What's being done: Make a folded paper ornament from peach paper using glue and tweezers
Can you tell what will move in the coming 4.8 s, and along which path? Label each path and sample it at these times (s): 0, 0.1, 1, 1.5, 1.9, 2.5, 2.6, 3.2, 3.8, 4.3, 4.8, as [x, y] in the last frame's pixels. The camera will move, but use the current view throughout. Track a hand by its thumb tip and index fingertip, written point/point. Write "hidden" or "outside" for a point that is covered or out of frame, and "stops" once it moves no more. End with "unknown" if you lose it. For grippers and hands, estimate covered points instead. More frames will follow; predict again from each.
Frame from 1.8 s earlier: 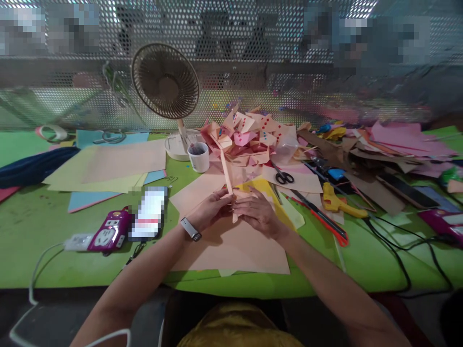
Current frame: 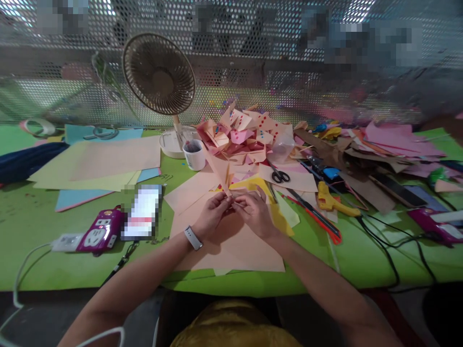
folded peach paper ornament: [223, 178] [223, 178] [223, 178] [219, 181] [221, 180] [220, 180] [220, 181] [222, 184] [225, 182] [225, 176] [233, 222]
left hand: [234, 198]/[234, 199] [235, 198]/[235, 200] [235, 198]/[235, 202] [227, 191]/[225, 195] [231, 192]/[228, 197] [229, 192]/[226, 198] [230, 192]/[226, 197] [238, 199]/[232, 201] [241, 200]/[239, 197] [235, 194]/[232, 200] [226, 216]/[216, 220]
right hand: [234, 204]/[234, 203] [234, 204]/[234, 204] [234, 204]/[233, 204] [238, 198]/[244, 191] [229, 204]/[231, 207] [237, 197]/[233, 211] [235, 199]/[235, 213] [246, 194]/[242, 215] [242, 196]/[243, 211] [241, 198]/[240, 212] [266, 177]/[258, 193]

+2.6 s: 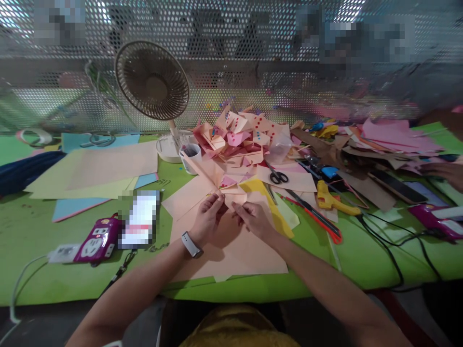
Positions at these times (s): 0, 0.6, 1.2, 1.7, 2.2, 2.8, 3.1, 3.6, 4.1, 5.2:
folded peach paper ornament: [217, 185] [219, 189] [222, 186] [221, 180] [232, 227] [230, 221] [234, 206] [225, 201] [219, 200] [218, 188]
left hand: [227, 196]/[224, 201] [235, 203]/[230, 205] [239, 204]/[237, 201] [232, 199]/[230, 205] [224, 221]/[214, 225] [211, 183]/[224, 195] [230, 192]/[238, 198] [229, 194]/[230, 194] [219, 187]/[222, 188] [226, 194]/[229, 191]
right hand: [233, 203]/[234, 217] [243, 197]/[241, 218] [240, 200]/[242, 215] [239, 201]/[238, 216] [263, 179]/[256, 195] [234, 217]/[248, 223] [239, 200]/[244, 212] [227, 216]/[240, 224] [236, 214]/[232, 213] [236, 201]/[235, 207]

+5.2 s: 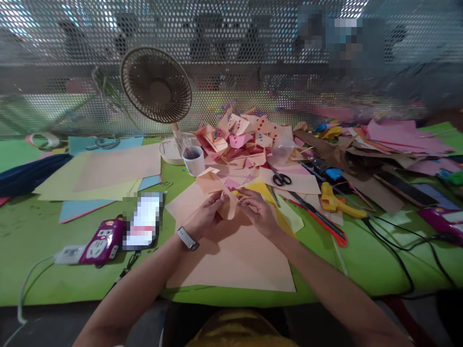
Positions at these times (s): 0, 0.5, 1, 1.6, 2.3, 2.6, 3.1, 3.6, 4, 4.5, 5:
right hand: [238, 204]/[237, 209] [239, 203]/[239, 209] [240, 203]/[241, 210] [238, 205]/[241, 215] [238, 206]/[241, 216] [238, 206]/[243, 217] [238, 206]/[242, 216] [238, 206]/[244, 217] [237, 208]/[240, 215] [237, 203]/[233, 211] [237, 206]/[238, 211]

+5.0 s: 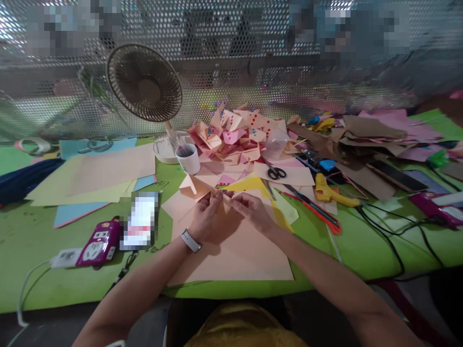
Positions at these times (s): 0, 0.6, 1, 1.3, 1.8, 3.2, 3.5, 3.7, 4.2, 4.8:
folded peach paper ornament: [210, 191] [212, 190] [216, 194] [217, 194] [218, 195] [215, 192] stops
left hand: [222, 191]/[227, 193] [224, 192]/[228, 194] [226, 193]/[230, 198] [232, 196]/[229, 203] [231, 198]/[231, 206] [228, 193]/[229, 197] unknown
right hand: [231, 201]/[233, 206] [229, 203]/[231, 211] [236, 201]/[230, 207] [235, 210]/[233, 218] [233, 213]/[232, 221] [230, 205]/[227, 215] [229, 205]/[229, 216] [226, 208]/[228, 217] [230, 203]/[235, 212] [229, 204]/[233, 214]

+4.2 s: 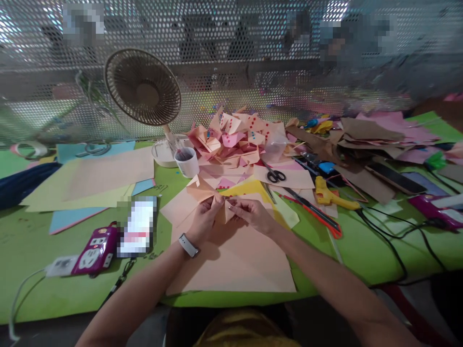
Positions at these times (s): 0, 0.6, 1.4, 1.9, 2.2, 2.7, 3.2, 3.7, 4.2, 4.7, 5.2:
folded peach paper ornament: [213, 197] [212, 198] [213, 199] [208, 197] [209, 199] [208, 199] [214, 199] [218, 192] [221, 189] [227, 172] [225, 186]
right hand: [230, 208]/[235, 217] [229, 209]/[233, 218] [228, 212]/[232, 219] [225, 214]/[228, 220] [224, 214]/[227, 221] [224, 215]/[227, 222] [232, 205]/[235, 213] [236, 200]/[240, 208] [240, 198]/[240, 204] [247, 190]/[243, 192] [249, 185]/[245, 189]

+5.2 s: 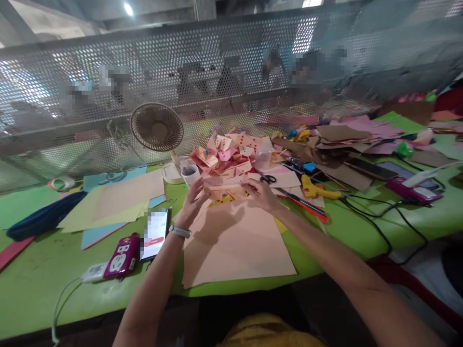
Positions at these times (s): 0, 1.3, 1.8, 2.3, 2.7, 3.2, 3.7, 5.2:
folded peach paper ornament: [224, 189] [233, 196] [226, 196] [225, 198] [220, 205] [219, 201] [228, 203] [223, 208]
left hand: [211, 194]/[204, 177] [217, 200]/[211, 189] [216, 202]/[206, 191] [218, 203]/[207, 191] [209, 198]/[222, 198] [217, 204]/[218, 190] [228, 211]/[223, 188] [207, 210]/[209, 204]
right hand: [242, 185]/[240, 190] [247, 193]/[246, 190] [232, 202]/[234, 198] [235, 200]/[235, 200] [237, 215]/[222, 208] [235, 197]/[232, 205] unknown

